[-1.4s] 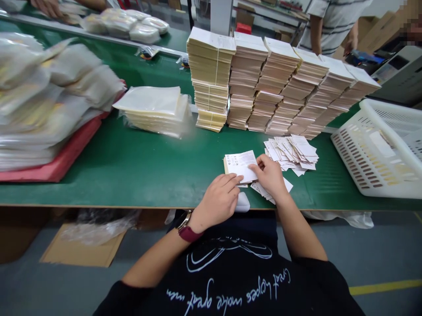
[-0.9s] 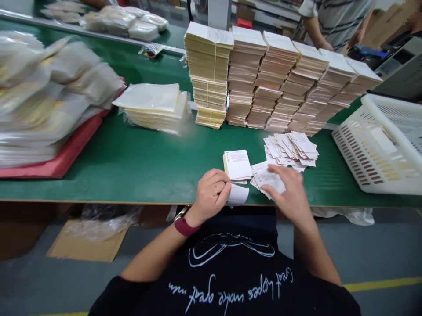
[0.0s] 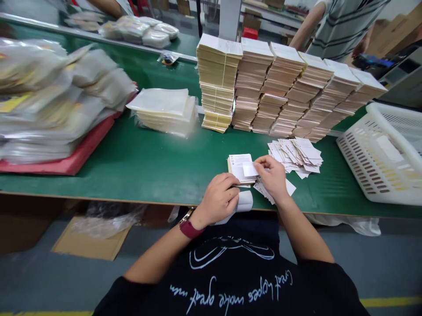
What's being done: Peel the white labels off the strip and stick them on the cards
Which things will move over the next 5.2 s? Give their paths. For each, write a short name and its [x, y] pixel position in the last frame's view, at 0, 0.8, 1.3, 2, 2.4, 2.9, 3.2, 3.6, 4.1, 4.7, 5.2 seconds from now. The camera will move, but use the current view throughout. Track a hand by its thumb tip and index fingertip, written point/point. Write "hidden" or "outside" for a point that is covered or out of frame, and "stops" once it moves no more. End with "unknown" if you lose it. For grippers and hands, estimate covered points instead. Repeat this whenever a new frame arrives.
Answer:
white printed card: [241, 167] [241, 167] [246, 165] [292, 181] [292, 181] [292, 181] [292, 181] [292, 181] [292, 181] [292, 181] hidden
white printed card: hidden hidden hidden [242, 166] [242, 166] [242, 166] [242, 166] [242, 166] [242, 166] [249, 165] [276, 179]
small white label: hidden hidden hidden hidden hidden [270, 164] [247, 168] [246, 170] hidden hidden hidden
left hand: [237, 192]/[239, 196] [238, 192]/[240, 195] [239, 193]/[240, 196] [238, 189]/[238, 195] [237, 195]/[248, 195] [238, 191]/[242, 193] [237, 192]/[241, 193] [238, 191]/[241, 192] [240, 191]/[242, 192] [240, 191]/[242, 193] [239, 188]/[236, 197]
right hand: [257, 163]/[257, 165] [246, 167]/[254, 169] [250, 165]/[258, 169] [259, 195]/[260, 182] [251, 194]/[250, 194] [275, 163]/[275, 164] [251, 163]/[251, 165] [250, 164]/[249, 167] [248, 165]/[251, 159] [258, 162]/[262, 170] [259, 193]/[259, 184]

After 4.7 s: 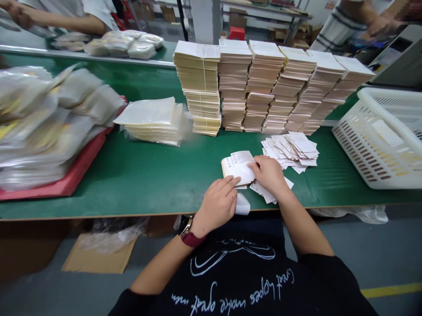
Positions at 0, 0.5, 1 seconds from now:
white printed card: [242, 167] [271, 178] [271, 178]
left hand: [235, 195]/[237, 196] [232, 192]/[231, 201] [233, 203]/[234, 205]
right hand: [251, 163]/[256, 171] [254, 194]/[253, 186] [254, 200]/[250, 202]

